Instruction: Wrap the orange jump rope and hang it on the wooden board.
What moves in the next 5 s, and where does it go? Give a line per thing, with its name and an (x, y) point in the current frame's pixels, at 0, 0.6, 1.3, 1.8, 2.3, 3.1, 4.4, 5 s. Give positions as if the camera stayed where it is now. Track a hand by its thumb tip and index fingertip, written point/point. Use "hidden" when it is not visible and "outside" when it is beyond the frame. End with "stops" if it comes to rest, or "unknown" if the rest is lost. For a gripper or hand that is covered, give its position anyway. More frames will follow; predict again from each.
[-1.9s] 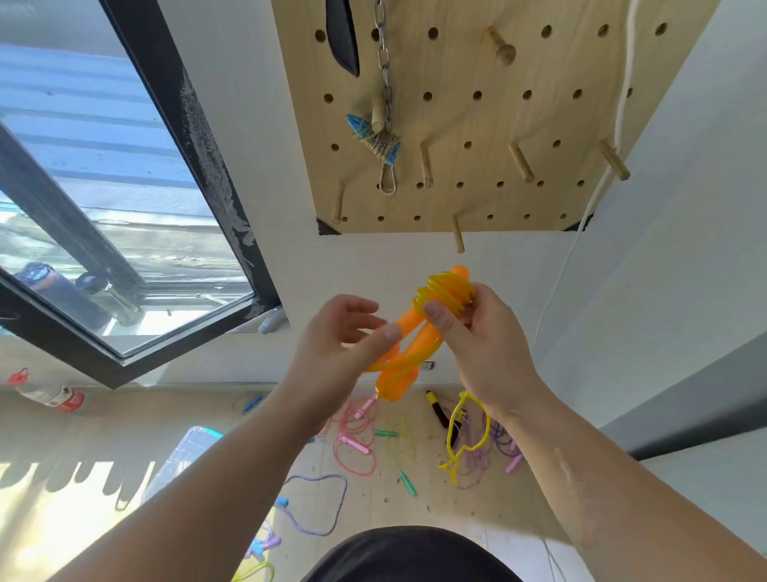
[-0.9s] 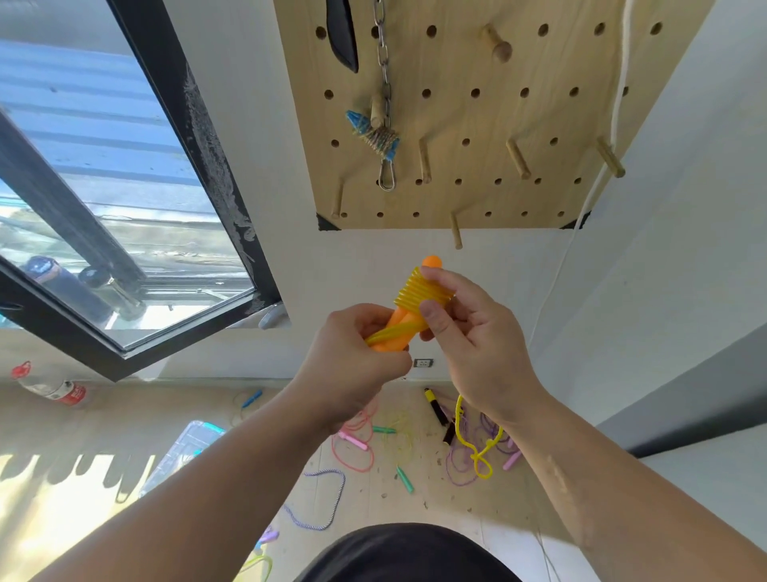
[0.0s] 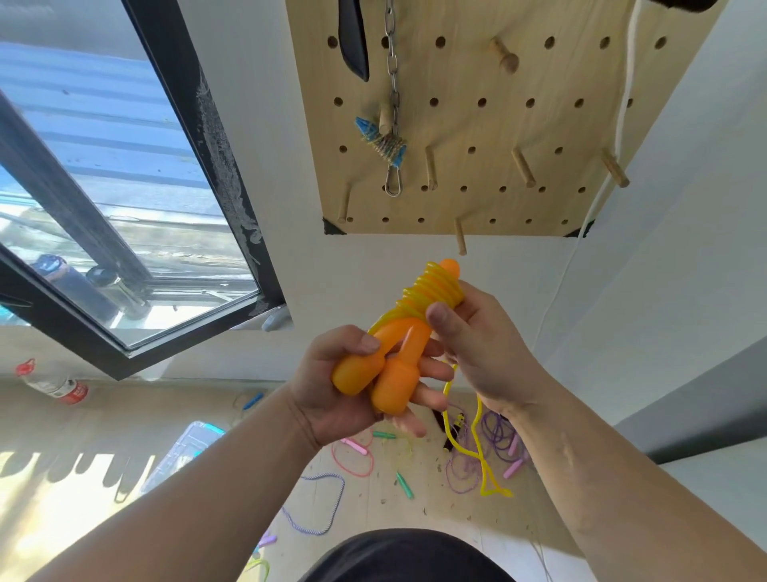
orange jump rope with yellow cord: (410, 326) (464, 326) (553, 360) (552, 381) (550, 368) (569, 365) (545, 354) (564, 364)
left hand: (394, 347)/(450, 355) (467, 373)/(430, 328) (574, 381)/(570, 392) (542, 374)/(497, 363) (525, 428)/(516, 349) (577, 404)/(566, 389) (567, 387)/(541, 379) (582, 374)/(526, 376)
right hand: (433, 301)/(418, 314) (468, 306)/(468, 333) (557, 344)/(542, 345) (563, 350)/(553, 379) (552, 335)/(566, 378) (583, 364)/(568, 372) (568, 362)/(545, 350) (583, 357)/(578, 378)

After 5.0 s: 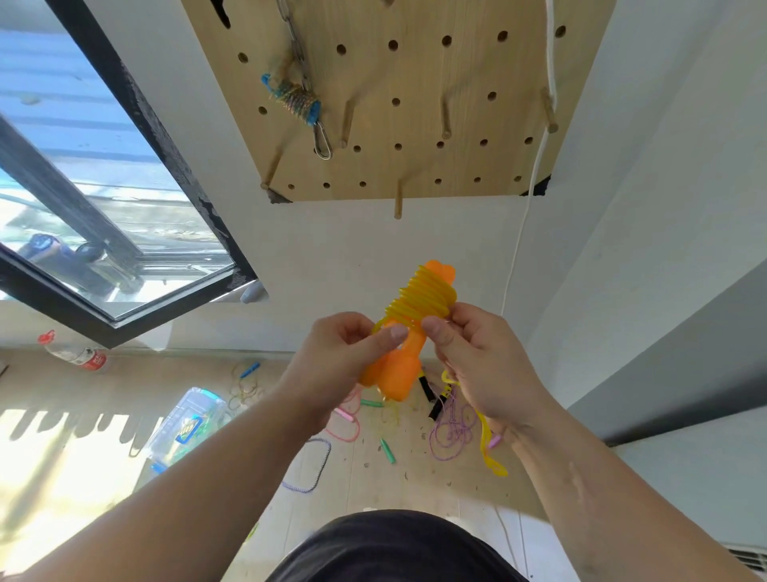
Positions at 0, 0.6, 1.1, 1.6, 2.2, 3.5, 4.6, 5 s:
orange jump rope with yellow cord: (411, 324) (408, 304) (430, 322) (429, 316) (418, 316) (424, 294) (427, 303) (446, 299)
left hand: (408, 332)/(391, 338) (400, 331)/(390, 330) (402, 309)/(434, 354) (428, 362)/(406, 304) (401, 331)/(429, 345) (433, 339)/(393, 303) (403, 306)/(443, 343) (455, 383)/(419, 289)
right hand: (426, 316)/(427, 339) (423, 313)/(412, 299) (430, 305)/(431, 336) (422, 301)/(433, 346) (442, 324)/(435, 313) (439, 297)/(432, 298) (440, 306)/(431, 306) (452, 295)/(451, 315)

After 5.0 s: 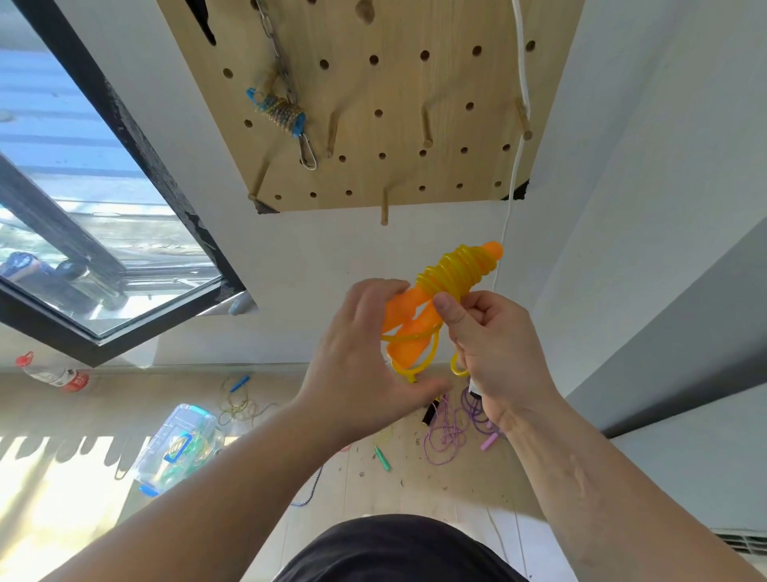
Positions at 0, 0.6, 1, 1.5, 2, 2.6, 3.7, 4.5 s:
orange jump rope with yellow cord: (434, 298) (421, 278) (423, 285) (422, 284) (439, 298) (413, 277) (423, 291) (425, 332)
left hand: (445, 378)/(408, 289) (421, 337)/(403, 292) (426, 344)/(419, 313) (404, 315)/(427, 324) (402, 302)/(406, 319) (419, 335)/(384, 272) (389, 294)/(446, 347) (448, 365)/(416, 325)
right hand: (439, 293)/(439, 313) (431, 294)/(434, 289) (442, 288)/(447, 293) (438, 290)/(450, 298) (446, 281)/(437, 319) (430, 298)/(426, 335) (434, 290)/(438, 329) (420, 355)/(411, 385)

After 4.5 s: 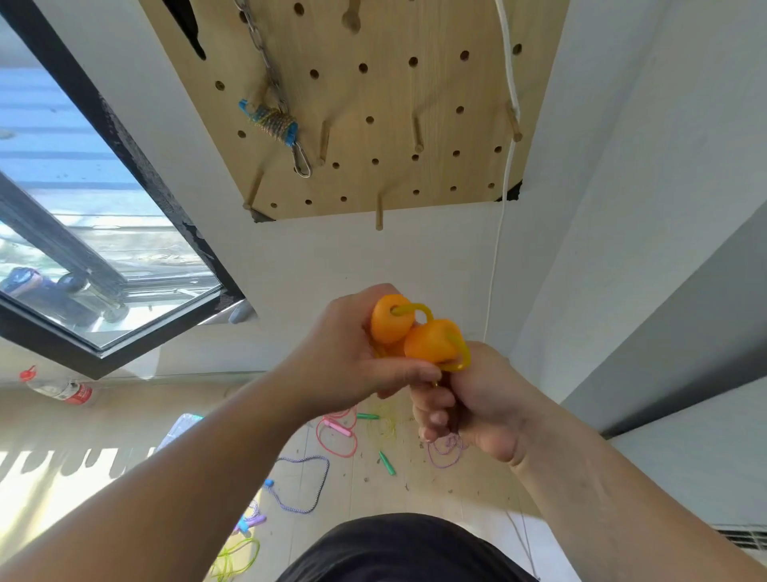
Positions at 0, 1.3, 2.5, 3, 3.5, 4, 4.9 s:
orange jump rope with yellow cord: (417, 336) (395, 389) (381, 401) (392, 405) (388, 394) (387, 410) (416, 331)
left hand: (439, 368)/(408, 330) (417, 324)/(440, 382) (400, 334)/(413, 364) (433, 360)/(436, 362) (406, 352)/(413, 355) (424, 387)/(435, 376) (413, 304)/(420, 301)
right hand: (414, 359)/(404, 389) (417, 319)/(413, 336) (403, 339)/(408, 333) (408, 340)/(430, 314) (431, 331)/(421, 316) (442, 346)/(438, 339) (435, 288)/(430, 290)

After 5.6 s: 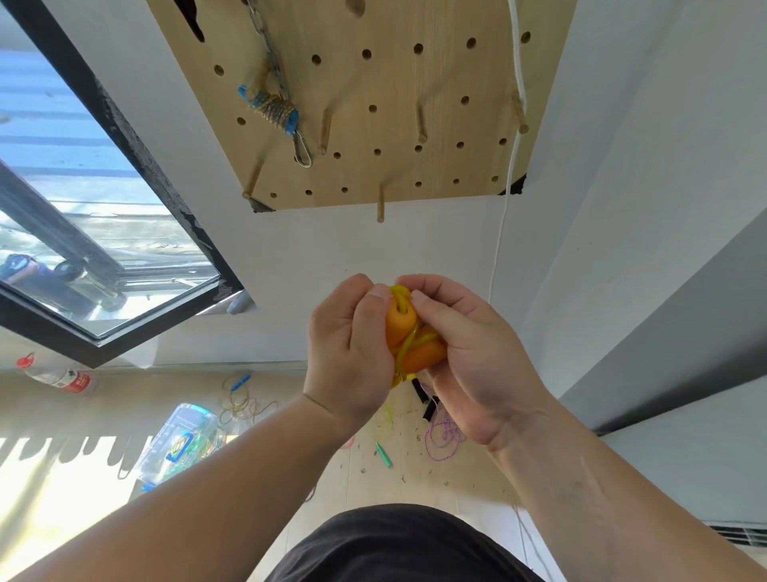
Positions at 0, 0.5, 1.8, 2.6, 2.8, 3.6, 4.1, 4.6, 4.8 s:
orange jump rope with yellow cord: (410, 336) (421, 356) (444, 343) (449, 375) (445, 378) (386, 327) (268, 284) (226, 223) (228, 211)
left hand: (379, 285)/(376, 326) (385, 298)/(406, 292) (417, 304)/(404, 333) (437, 297)/(434, 307) (440, 298)/(434, 313) (386, 292)/(389, 306) (293, 249)/(291, 265) (231, 214)/(231, 222) (233, 205)/(232, 211)
right hand: (410, 295)/(393, 289) (401, 320)/(404, 291) (453, 268)/(445, 278) (443, 346)/(443, 290) (429, 373)/(428, 321) (396, 297)/(395, 272) (301, 236)/(293, 243) (252, 205)/(246, 208) (254, 197)/(253, 201)

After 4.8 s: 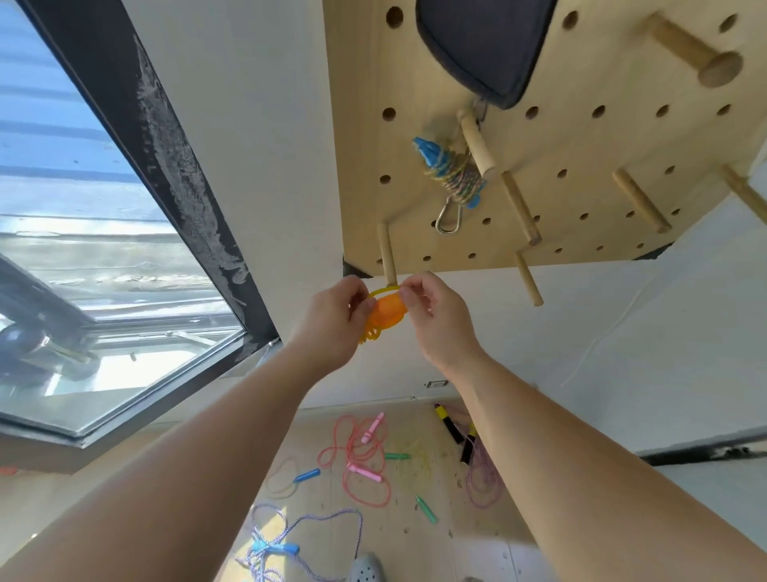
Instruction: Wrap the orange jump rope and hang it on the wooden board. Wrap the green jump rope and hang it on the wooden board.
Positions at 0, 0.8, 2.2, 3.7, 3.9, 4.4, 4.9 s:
orange jump rope with yellow cord: (382, 316) (377, 265) (376, 281) stops
left hand: (368, 296)/(366, 305) (365, 250)/(366, 256) outside outside outside outside outside
right hand: (403, 288)/(398, 292) (394, 236)/(392, 243) (356, 542)/(366, 547) outside outside outside outside

